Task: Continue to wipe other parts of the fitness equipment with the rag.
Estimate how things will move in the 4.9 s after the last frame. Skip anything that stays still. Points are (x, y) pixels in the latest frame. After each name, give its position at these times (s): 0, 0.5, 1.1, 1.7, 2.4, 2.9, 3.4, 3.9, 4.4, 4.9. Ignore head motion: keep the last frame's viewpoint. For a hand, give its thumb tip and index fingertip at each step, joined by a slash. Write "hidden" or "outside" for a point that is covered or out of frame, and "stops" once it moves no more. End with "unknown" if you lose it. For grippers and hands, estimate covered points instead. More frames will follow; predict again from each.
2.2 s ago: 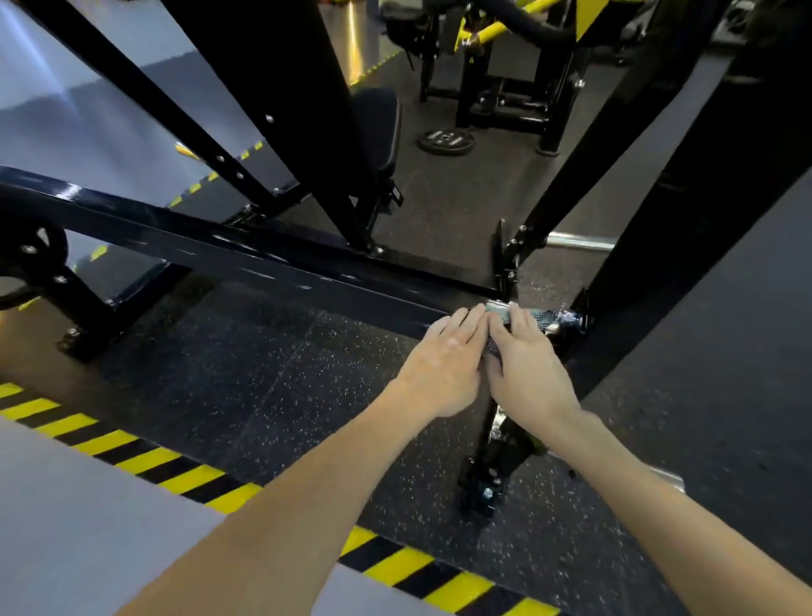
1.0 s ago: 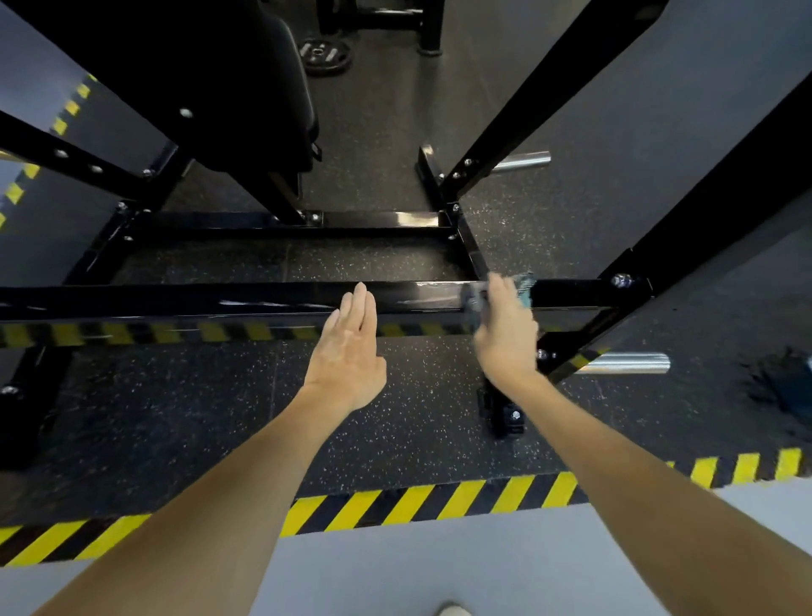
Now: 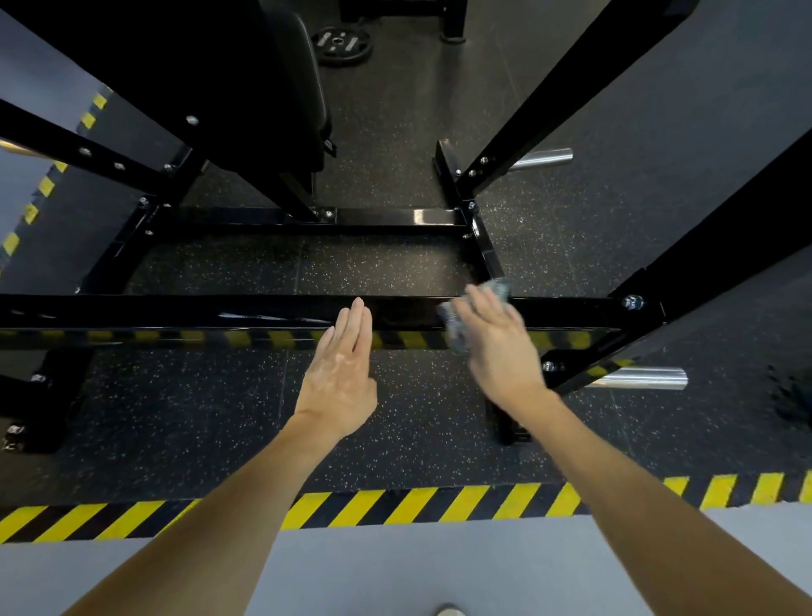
teal cleaning rag with mesh side: (472, 314) (418, 314) (381, 319) (412, 317) (372, 317) (316, 315) (220, 311) (284, 312) (126, 315) (36, 311)
left hand: (367, 367)/(358, 296) (373, 371)/(360, 299) (189, 349)/(157, 294) (192, 359)/(158, 296) (185, 354)/(157, 293) (177, 357)/(152, 293) (178, 362)/(152, 294) (48, 355)/(4, 293) outside (0, 360)/outside
right hand: (483, 344)/(463, 304) (405, 354)/(395, 306) (363, 352)/(365, 305) (396, 343)/(399, 308) (356, 352)/(357, 315) (322, 360)/(298, 306) (211, 337)/(189, 293) (271, 345)/(268, 301) (132, 336)/(112, 290) (24, 339)/(6, 291)

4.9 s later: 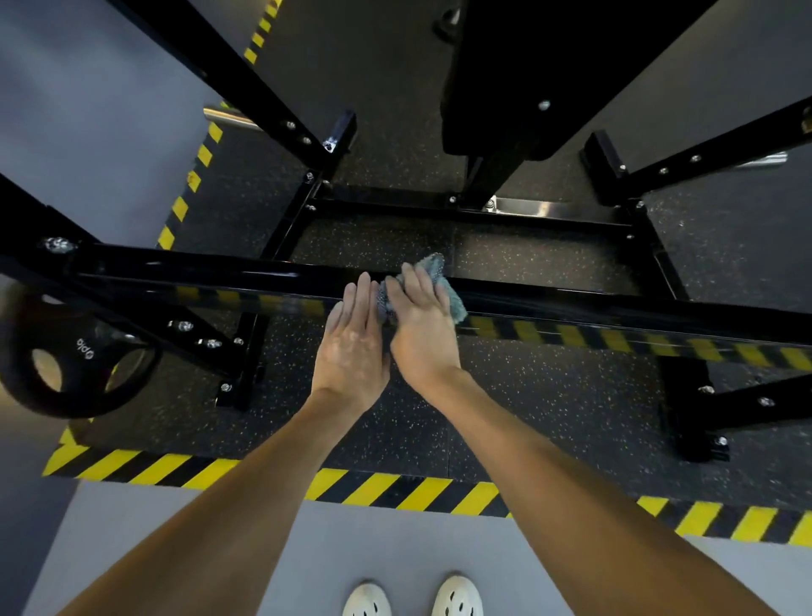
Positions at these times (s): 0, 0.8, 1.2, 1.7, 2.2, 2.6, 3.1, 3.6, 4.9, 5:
teal cleaning rag with mesh side: (422, 291) (353, 287) (451, 302) (294, 279) (312, 284) (329, 289) (184, 267) (236, 271) (282, 281) (312, 284)
left hand: (383, 336)/(368, 277) (297, 334)/(274, 260) (219, 325)/(197, 259) (219, 331)/(196, 260) (219, 329)/(195, 258) (134, 301)/(108, 234) (110, 317)/(88, 250) stops
right hand: (410, 318)/(395, 269) (343, 316)/(326, 260) (444, 321)/(446, 280) (291, 302)/(269, 249) (302, 309)/(293, 256) (334, 318)/(320, 267) (168, 292)/(153, 240) (225, 301)/(216, 247) (281, 317)/(260, 260) (311, 324)/(294, 272)

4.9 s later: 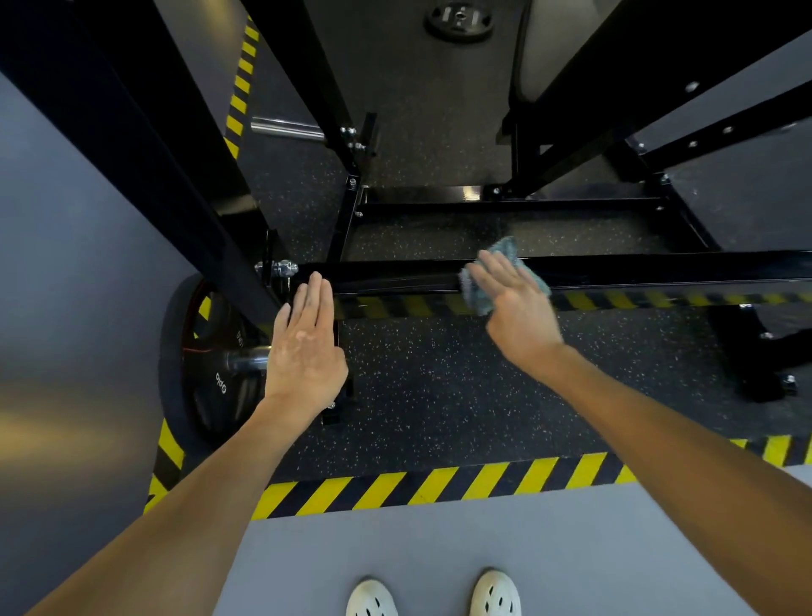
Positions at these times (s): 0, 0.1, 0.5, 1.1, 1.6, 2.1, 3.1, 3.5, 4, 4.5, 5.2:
teal cleaning rag with mesh side: (502, 277) (528, 276) (371, 275) (507, 278) (539, 303) (811, 378) outside outside outside outside outside
left hand: (329, 336)/(314, 269) (330, 333)/(316, 269) (333, 338)/(319, 275) (349, 330)/(325, 271) (524, 267)/(507, 258) outside outside outside outside outside outside
right hand: (502, 312)/(475, 259) (531, 315)/(504, 267) (357, 307)/(329, 262) (522, 296)/(486, 264) (550, 290)/(522, 269) outside/(779, 335) outside outside outside outside outside

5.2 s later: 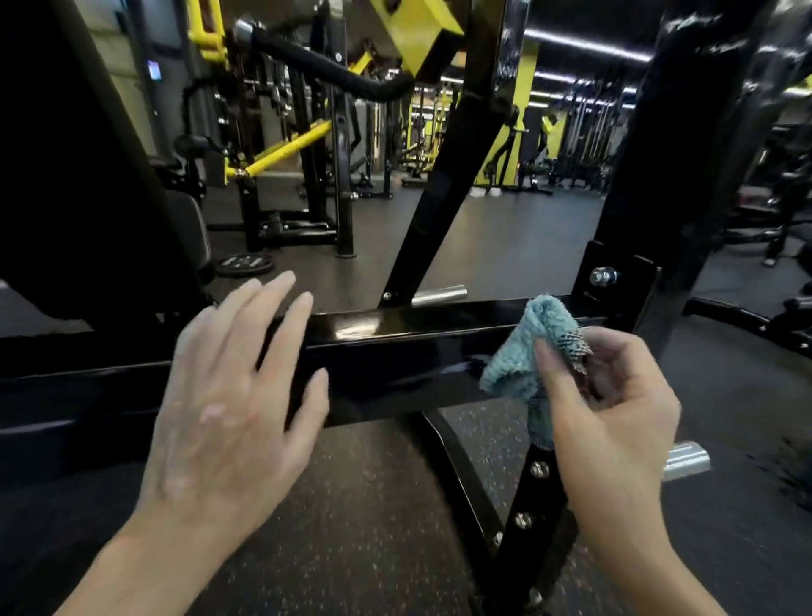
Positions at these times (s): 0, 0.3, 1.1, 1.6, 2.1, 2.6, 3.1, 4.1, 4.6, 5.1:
teal cleaning rag with mesh side: (539, 358) (518, 354) (439, 372) (448, 373) (551, 353) (531, 363) (169, 413) (45, 424) (110, 414) (142, 409)
left hand: (311, 368)/(288, 301) (317, 359)/(284, 312) (310, 362)/(276, 299) (301, 392)/(266, 321) (307, 395)/(265, 317) (134, 410)/(54, 326) (70, 432)/(17, 346) outside outside outside
right hand: (538, 342)/(562, 334) (499, 371)/(514, 357) (432, 387)/(439, 362) (447, 392)/(439, 367) (527, 366)/(540, 336) (511, 380)/(521, 350) (180, 456)/(162, 394) (67, 468)/(46, 408) (102, 463)/(97, 410) (152, 453)/(140, 401)

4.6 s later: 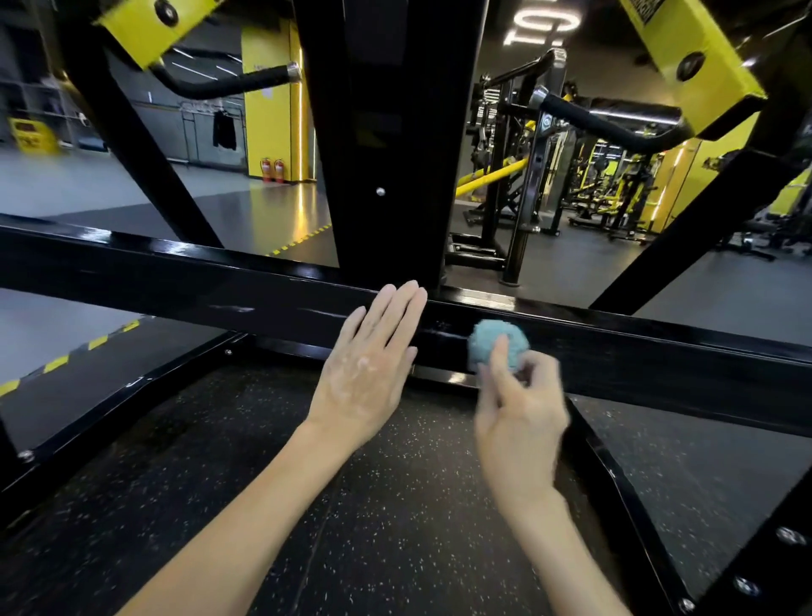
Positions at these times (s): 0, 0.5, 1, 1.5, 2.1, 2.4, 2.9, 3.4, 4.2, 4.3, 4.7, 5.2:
teal cleaning rag with mesh side: (497, 347) (516, 349) (535, 356) (459, 352) (349, 316) (297, 308) (286, 321) (320, 337) (326, 327) (312, 323) (285, 320) (244, 316)
left hand: (405, 347)/(411, 288) (367, 339)/(348, 277) (367, 333)/(344, 278) (369, 336)/(353, 275) (277, 301)/(283, 263) (270, 307)/(283, 260) (284, 311)/(290, 283) (292, 322)/(305, 313) (294, 324)/(301, 315) (286, 325)/(288, 315) (266, 315)/(263, 308) (232, 312)/(230, 303)
right hand: (483, 375)/(494, 342) (511, 379)/(521, 343) (539, 392)/(544, 347) (454, 383)/(462, 340) (345, 335)/(353, 300) (295, 322)/(300, 292) (310, 309)/(291, 289) (365, 323)/(357, 309) (386, 284)/(397, 280) (386, 283)/(398, 278) (385, 300)/(412, 269) (346, 304)/(372, 266)

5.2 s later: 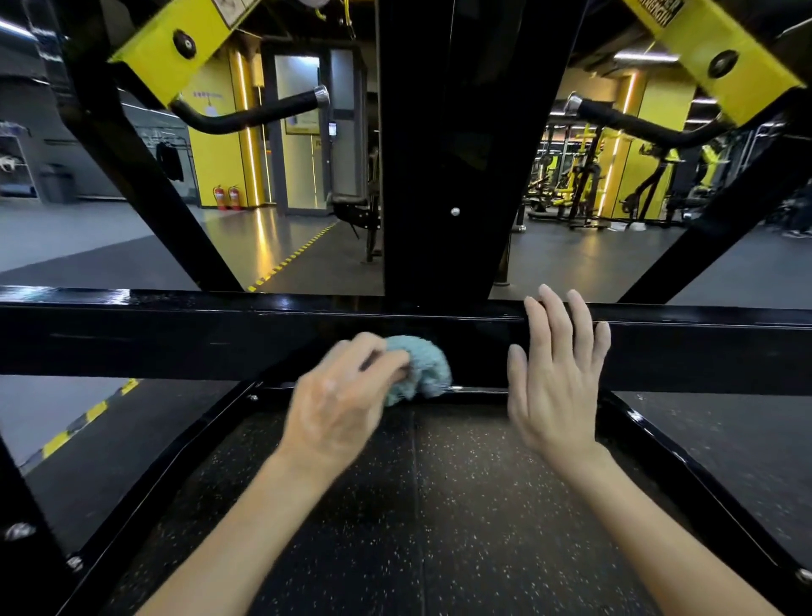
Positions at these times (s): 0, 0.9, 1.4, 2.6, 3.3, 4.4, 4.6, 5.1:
teal cleaning rag with mesh side: (412, 368) (304, 351) (245, 353) (209, 361) (104, 357) (146, 292) (219, 296) (230, 314)
left hand: (394, 365)/(398, 356) (281, 354)/(282, 342) (217, 357)/(220, 345) (183, 361)/(185, 355) (84, 364)/(77, 356) (121, 269)/(137, 284) (217, 300)/(220, 287) (226, 315)/(234, 293)
right hand: (522, 338)/(538, 294) (359, 325)/(377, 287) (362, 323)/(376, 293) (248, 332)/(269, 289) (251, 332)/(272, 290) (250, 334)/(269, 289) (249, 335)/(265, 285) (243, 338)/(245, 275)

